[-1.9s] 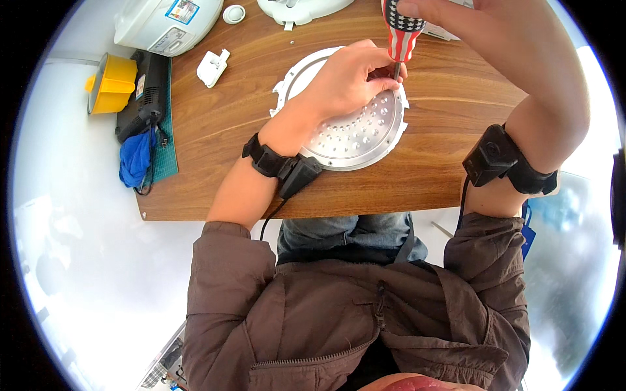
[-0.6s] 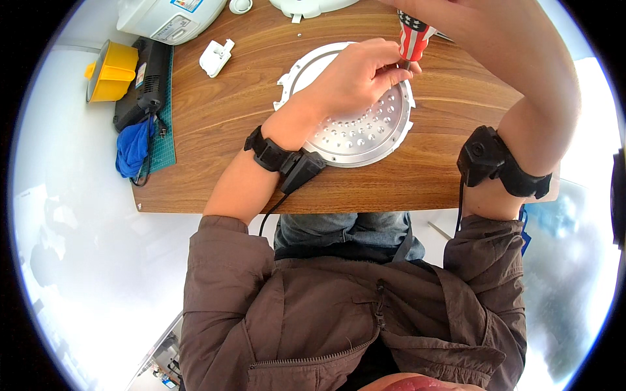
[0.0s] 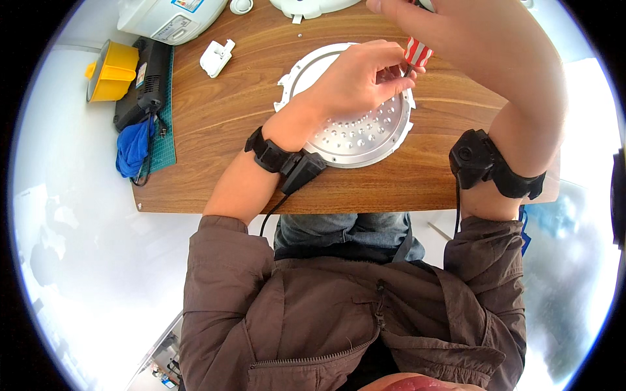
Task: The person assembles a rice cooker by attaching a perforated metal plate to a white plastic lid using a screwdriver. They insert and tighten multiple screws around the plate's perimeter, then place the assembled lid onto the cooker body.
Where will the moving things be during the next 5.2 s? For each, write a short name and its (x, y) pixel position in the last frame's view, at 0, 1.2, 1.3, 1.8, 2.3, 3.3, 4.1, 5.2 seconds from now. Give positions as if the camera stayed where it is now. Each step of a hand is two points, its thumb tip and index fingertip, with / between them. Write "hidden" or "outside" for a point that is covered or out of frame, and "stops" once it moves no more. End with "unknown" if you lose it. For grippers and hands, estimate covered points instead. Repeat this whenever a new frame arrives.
stars-and-stripes screwdriver: (418, 51) (411, 57) (408, 57) (412, 55) (408, 54) (419, 45) (413, 39) (444, 57)
left hand: (404, 79)/(417, 76) (407, 75)/(411, 69) (408, 75)/(413, 70) (418, 90)/(413, 70) (417, 74)/(410, 63) (421, 75)/(417, 48) (408, 51)/(421, 50) (405, 42)/(408, 41)
right hand: outside (370, 4)/outside (371, 6)/outside (382, 1)/outside (371, 6)/outside (408, 19)/outside outside outside

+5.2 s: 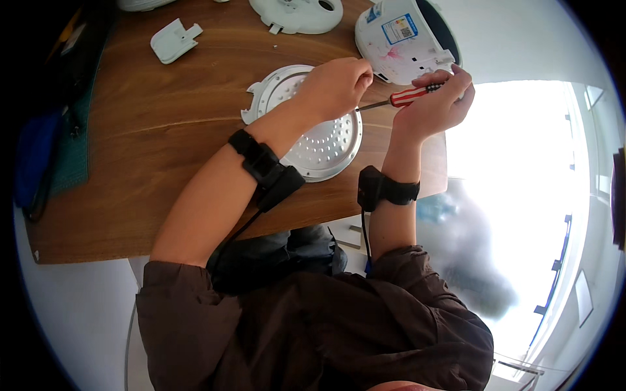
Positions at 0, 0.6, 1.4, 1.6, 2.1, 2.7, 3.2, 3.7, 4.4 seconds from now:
stars-and-stripes screwdriver: (406, 98) (407, 88) (408, 98) (408, 93) (413, 94) (405, 97) (430, 103) (395, 122) (386, 122)
left hand: (367, 79)/(365, 78) (367, 96)/(375, 94) (351, 89)/(365, 88) (351, 89)/(364, 89) (351, 90)/(365, 90) (353, 92)/(366, 93) (353, 88)/(367, 90) (274, 43)/(277, 38) (274, 41)/(274, 37)
right hand: (461, 73)/(447, 61) (452, 67)/(447, 55) (437, 89)/(443, 61) (427, 82)/(444, 65) (434, 83)/(456, 68) (424, 86)/(453, 73) (456, 94)/(467, 94) (415, 119)/(408, 116) (412, 117)/(406, 114)

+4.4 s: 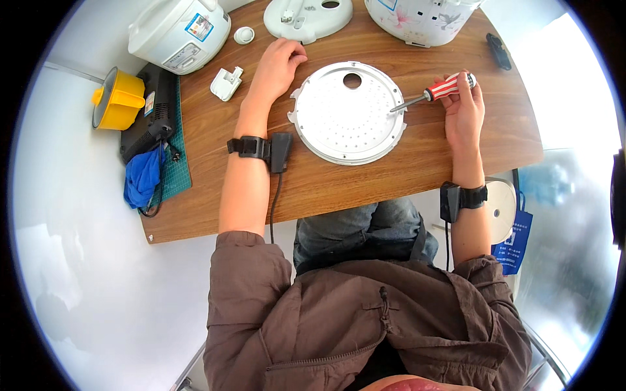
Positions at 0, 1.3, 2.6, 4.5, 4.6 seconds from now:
stars-and-stripes screwdriver: (440, 90) (436, 88) (438, 89) (397, 114) (397, 114)
left hand: (303, 54)/(302, 50) (378, 110)/(374, 96) (377, 104)/(374, 95) (397, 133)/(401, 126) (398, 133)/(403, 127)
right hand: (464, 77)/(459, 75) (467, 80)/(459, 76) (466, 84)/(478, 68) (406, 111)/(410, 66) (403, 111)/(409, 69)

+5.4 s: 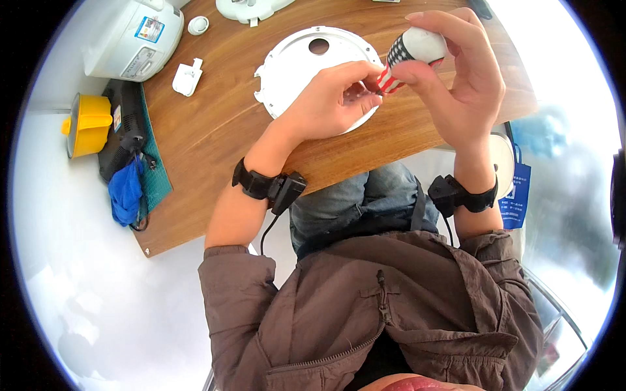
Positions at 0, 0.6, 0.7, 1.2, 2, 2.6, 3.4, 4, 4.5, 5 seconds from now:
stars-and-stripes screwdriver: (393, 76) (397, 73) (400, 72) (396, 72) (384, 61) (393, 72) (384, 71) (391, 67) (390, 69) (385, 71)
left hand: (377, 102)/(385, 80) (391, 68)/(383, 19) (382, 55)/(390, 28) (385, 84)/(401, 46) (372, 70)/(388, 46) (365, 67)/(365, 56) (305, 64)/(300, 32) (298, 78)/(300, 40) stops
right hand: (402, 57)/(417, 19) (405, 42)/(400, 15) (407, 50)/(388, 16) (425, 38)/(383, 4) (399, 36)/outside (396, 42)/outside (381, 53)/outside (385, 52)/outside (415, 56)/outside (405, 63)/(391, 2)

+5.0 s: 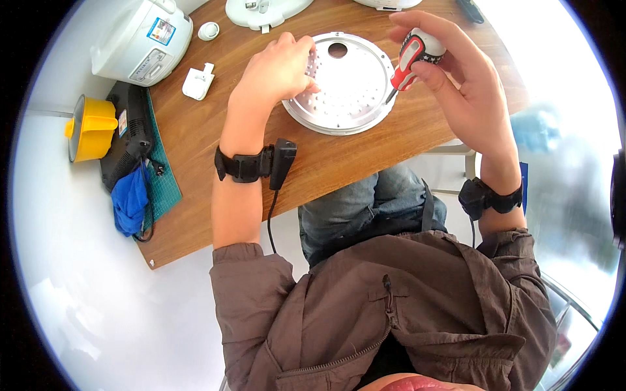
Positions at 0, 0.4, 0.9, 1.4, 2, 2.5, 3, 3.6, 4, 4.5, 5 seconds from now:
stars-and-stripes screwdriver: (405, 72) (425, 82) (590, 138) (448, 62) (442, 64) (450, 64) (443, 68) (384, 57) (382, 65) (378, 71) (373, 79)
white lid with perforated metal plate: (337, 83) (337, 83) (337, 83) (337, 83) (337, 83) (336, 67) (279, 55) (307, 56) (312, 54) (362, 89) (350, 73)
left hand: (309, 86)/(308, 50) (310, 85)/(309, 49) (330, 94)/(326, 46) (358, 131)/(359, 65) (359, 127)/(363, 62) (339, 122)/(355, 51) (179, 80)/(235, 33) (247, 59)/(264, 49) (271, 63)/(274, 51) (316, 82)/(322, 68) (304, 78)/(308, 62)
right hand: (420, 65)/(410, 11) (417, 61)/(403, 16) (460, 44)/outside (462, 52)/(456, 42) (465, 59)/(462, 45) (468, 60)/(466, 46) (455, 57)/(450, 44) (382, 36)/(387, 32) (370, 38)/(372, 24) (378, 28)/(375, 22) (399, 11)/(379, 15)

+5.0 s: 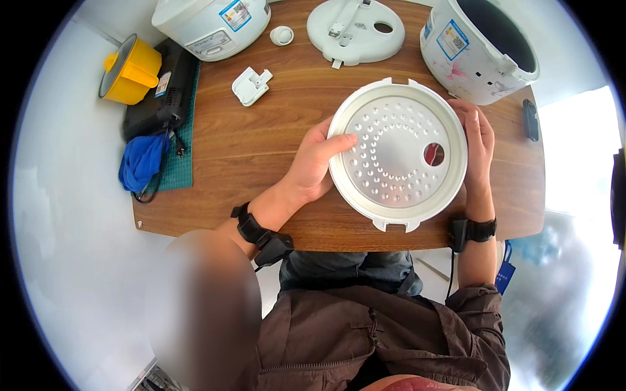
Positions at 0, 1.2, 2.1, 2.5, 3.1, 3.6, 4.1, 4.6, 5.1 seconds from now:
white lid with perforated metal plate: (397, 153) (390, 116) (377, 127) (382, 129) (382, 129) (374, 130) (365, 150) stops
small white plastic latch piece: (250, 87) (250, 87) (250, 87) (250, 87) (250, 87) (250, 87) (250, 87) (250, 76) (444, 99)
left hand: (354, 138)/(363, 120) (337, 116)/(337, 83) (313, 101)/(326, 92) (318, 102)/(335, 94) (321, 102)/(336, 92) (328, 101)/(332, 92) (327, 118)/(315, 104) (255, 83)/(247, 80) (437, 104)/(431, 98)
right hand: (470, 109)/(449, 101) (457, 112)/(446, 95) (441, 116)/(438, 103) (443, 117)/(443, 100) (441, 119)/(443, 102) (432, 123)/(434, 107) (423, 128)/(423, 125) (455, 110)/(452, 105) (452, 108)/(453, 99)

